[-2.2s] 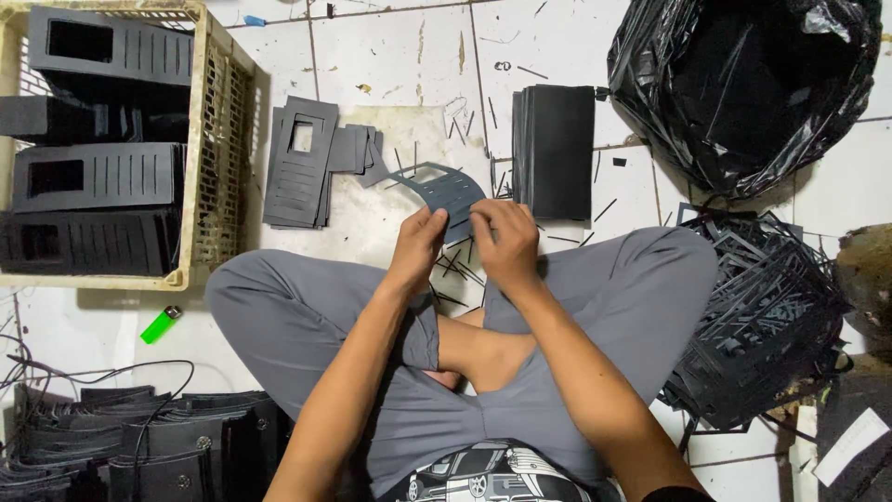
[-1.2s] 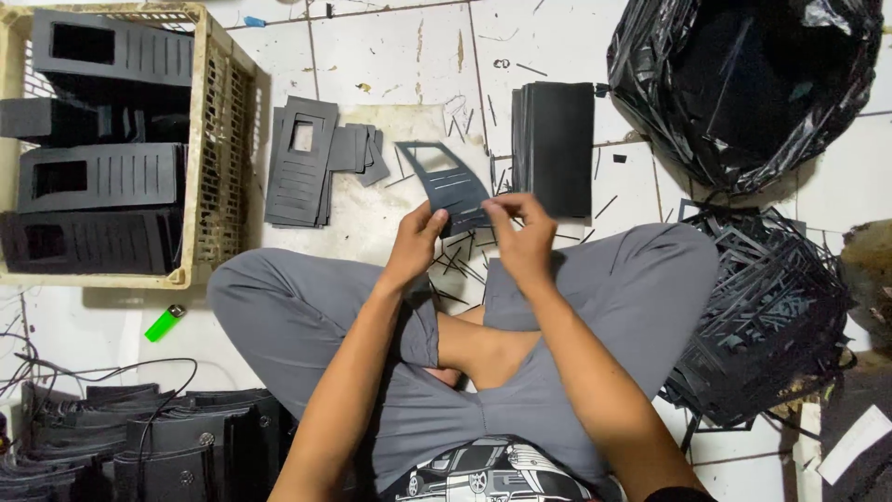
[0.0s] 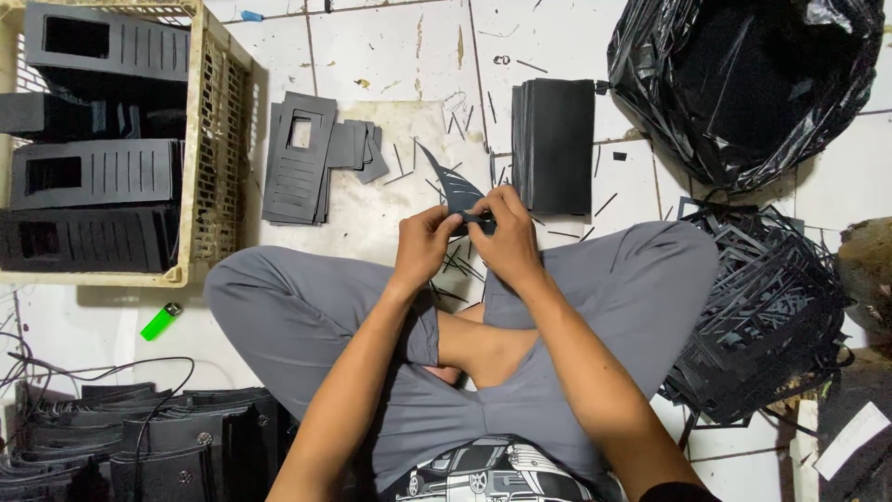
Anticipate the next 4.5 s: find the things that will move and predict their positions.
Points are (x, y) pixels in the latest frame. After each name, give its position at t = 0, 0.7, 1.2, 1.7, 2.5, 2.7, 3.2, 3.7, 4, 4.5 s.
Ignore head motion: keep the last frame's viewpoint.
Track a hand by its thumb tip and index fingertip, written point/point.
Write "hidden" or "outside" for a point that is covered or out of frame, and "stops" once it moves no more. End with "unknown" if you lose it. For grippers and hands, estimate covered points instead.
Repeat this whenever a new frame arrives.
slotted leather panel with window: (456, 191) (463, 196) (460, 184) (474, 183) (465, 189) (467, 190) (493, 188) (450, 196) (378, 166) (296, 158)
left hand: (456, 219)/(462, 219) (446, 216)/(451, 211) (451, 212)/(456, 203) (454, 215)/(462, 210) (458, 221)/(459, 214) (460, 217)/(460, 211) (440, 206)/(454, 193) (417, 202)/(421, 193) (327, 182)/(328, 170) (254, 185)/(248, 173)
right hand: (471, 223)/(475, 214) (493, 197)/(493, 192) (472, 211)/(470, 194) (465, 217)/(468, 212) (485, 211)/(493, 185) (484, 211)/(491, 186) (505, 194)/(502, 211) (473, 203)/(476, 187) (397, 188)/(401, 166) (385, 204)/(383, 190)

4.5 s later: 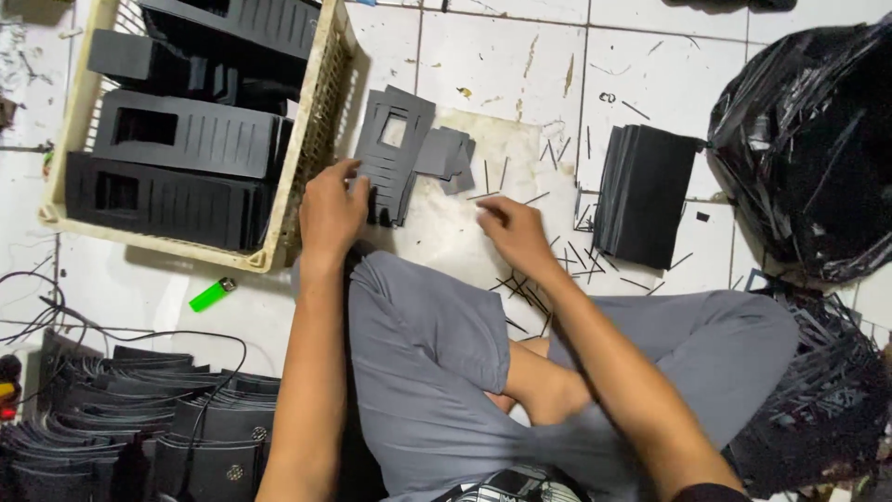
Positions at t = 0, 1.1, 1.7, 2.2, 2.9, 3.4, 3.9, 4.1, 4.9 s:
black leather panel: (652, 197) (652, 189) (652, 190) (641, 186) (591, 197) (531, 226) (533, 233) (546, 236) (530, 241)
left hand: (362, 179)/(355, 165) (643, 252)/(638, 220) (643, 256)/(633, 222) (636, 255)/(624, 219) (554, 211)/(533, 171) (510, 219)/(504, 180) (509, 198)/(510, 190) (506, 189)/(508, 187) (506, 198)/(518, 210)
right hand: (479, 220)/(477, 204) (667, 231)/(677, 222) (672, 226)/(687, 210) (646, 212)/(663, 210) (615, 241)/(619, 206) (576, 264)/(571, 240) (575, 248)/(566, 232) (580, 245)/(570, 225) (547, 239)/(587, 189)

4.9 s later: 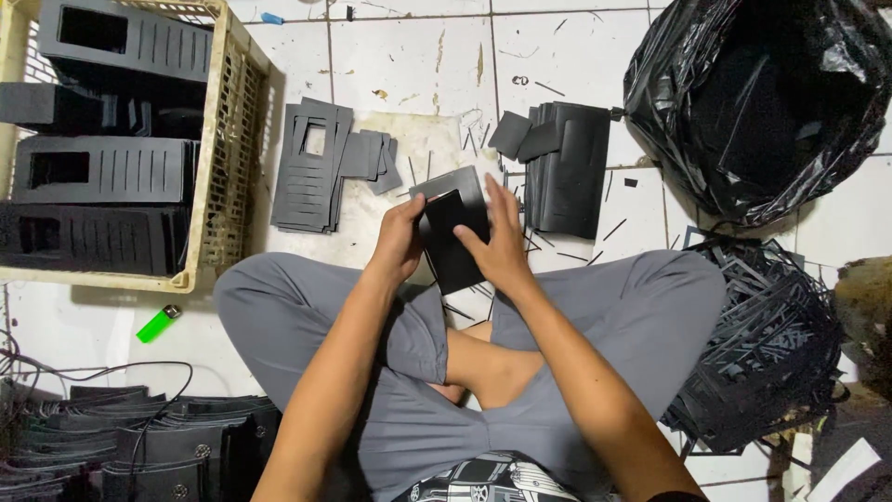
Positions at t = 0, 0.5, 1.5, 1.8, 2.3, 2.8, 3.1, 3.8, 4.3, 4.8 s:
black leather panel: (452, 231) (455, 250) (467, 265) (471, 268) (466, 258) (468, 256) (467, 272) (471, 242) (465, 236) (561, 177)
pair of small leather rectangles: (524, 138) (524, 138) (524, 138) (524, 138) (511, 142) (448, 128) (346, 155) (336, 172) stops
small black leather rectangle: hidden (446, 221) (446, 169) (358, 153) stops
left hand: (419, 192)/(434, 202) (427, 203)/(437, 211) (444, 207)/(448, 210) (452, 213)/(454, 210) (446, 211)/(440, 204) (447, 207)/(438, 197) (447, 203)/(443, 197) (439, 193)/(448, 190) (430, 183)/(445, 185) (348, 191)/(342, 179)
right hand: (456, 226)/(486, 172) (462, 221)/(468, 208) (452, 175)/(462, 161) (438, 160)/(447, 137) (521, 155)/(502, 132) (444, 123)/(458, 123) (335, 162)/(372, 152) (485, 217)/(482, 208) (476, 222)/(474, 213) (593, 159)/(641, 142)

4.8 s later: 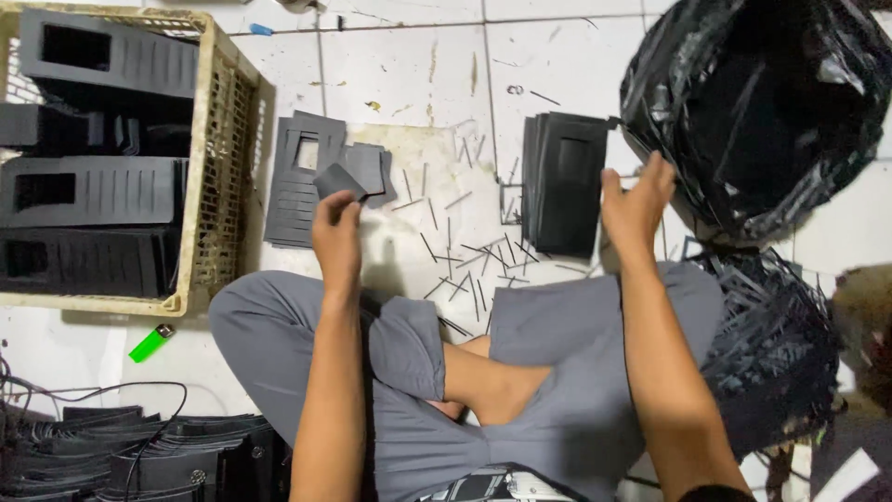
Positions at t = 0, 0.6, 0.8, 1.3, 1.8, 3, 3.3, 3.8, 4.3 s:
stack of small leather rectangles: (367, 170) (358, 175) (353, 176) (366, 171) (360, 180) (430, 229) (428, 227) (423, 220) (430, 221)
left hand: (357, 207)/(351, 194) (357, 208)/(351, 188) (350, 209)/(343, 184) (349, 202)/(340, 190) (359, 196)/(355, 188) (438, 202)/(444, 209) (433, 201)/(434, 200) (400, 186)/(427, 196) (413, 195)/(426, 205)
right hand: (604, 172)/(652, 155) (358, 181)/(396, 162) (353, 186)/(380, 175) (372, 181)/(405, 144) (381, 201)/(373, 159) (443, 233)/(448, 216) (469, 221)/(463, 222) (454, 221)/(451, 223) (454, 221)/(455, 225)

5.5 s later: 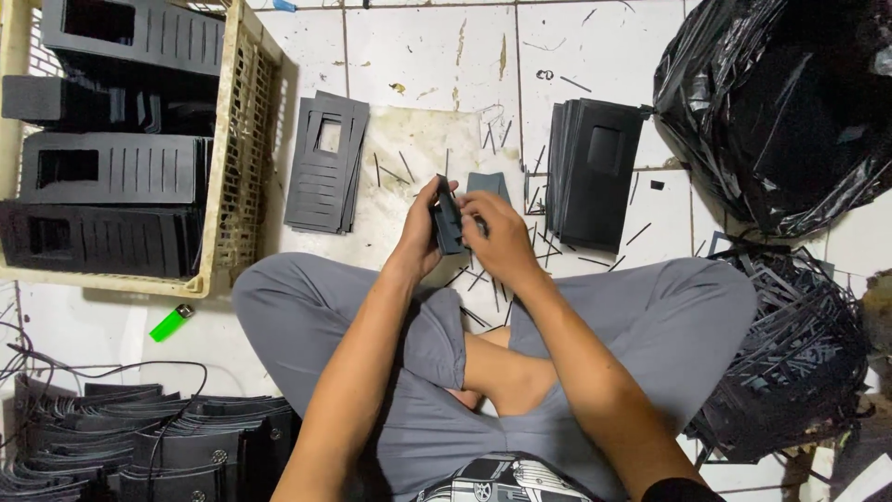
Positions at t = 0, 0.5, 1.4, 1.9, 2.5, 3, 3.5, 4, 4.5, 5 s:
stack of small leather rectangles: (447, 218) (444, 215) (443, 221) (428, 210) (435, 201) (455, 223) (450, 218) (446, 213) (444, 213) (441, 203)
left hand: (433, 176)/(457, 183) (417, 165)/(461, 175) (446, 189)/(458, 196) (435, 177)/(440, 179) (420, 169)/(445, 177) (457, 195)/(466, 190) (430, 167)/(466, 190) (411, 164)/(456, 175) (409, 165)/(454, 178) (398, 164)/(441, 170)
right hand: (464, 216)/(461, 214) (481, 201)/(472, 205) (481, 207)/(486, 198) (505, 187)/(505, 169) (438, 223)/(437, 198) (443, 260)/(466, 167) (449, 251)/(459, 179) (460, 218)/(463, 188) (440, 239)/(446, 194) (489, 201)/(495, 172)

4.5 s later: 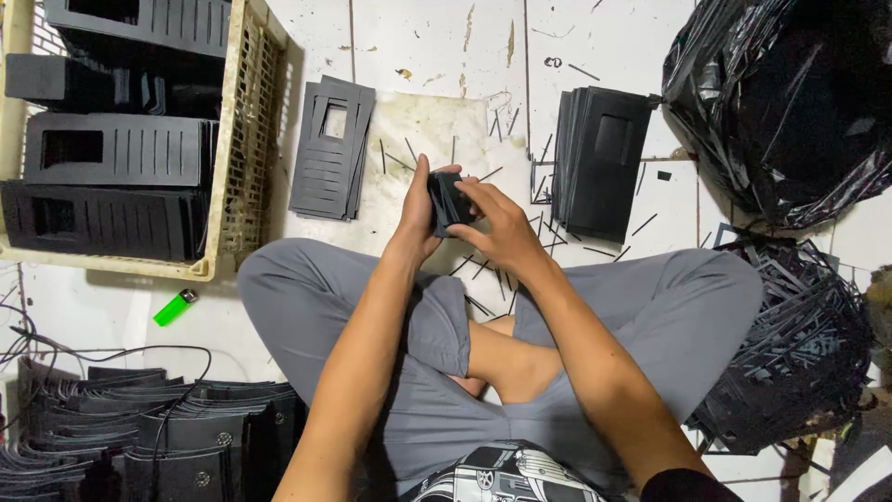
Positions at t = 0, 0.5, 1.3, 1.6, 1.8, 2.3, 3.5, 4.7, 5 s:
stack of small leather rectangles: (450, 202) (448, 192) (447, 198) (460, 183) (468, 175) (474, 179) (477, 173) (485, 139) (403, 135)
left hand: (415, 153)/(460, 167) (404, 151)/(447, 159) (426, 156)/(434, 164) (441, 159)/(442, 162) (430, 155)/(428, 141) (464, 211)/(467, 151) (457, 190)/(459, 161) (514, 231)/(508, 199) (502, 228)/(494, 190)
right hand: (447, 228)/(454, 182) (496, 190)/(503, 161) (448, 224)/(458, 171) (466, 201)/(467, 163) (478, 194)/(476, 159) (484, 191)/(479, 156) (490, 189)/(497, 153) (484, 141)/(500, 113) (402, 135)/(392, 110)

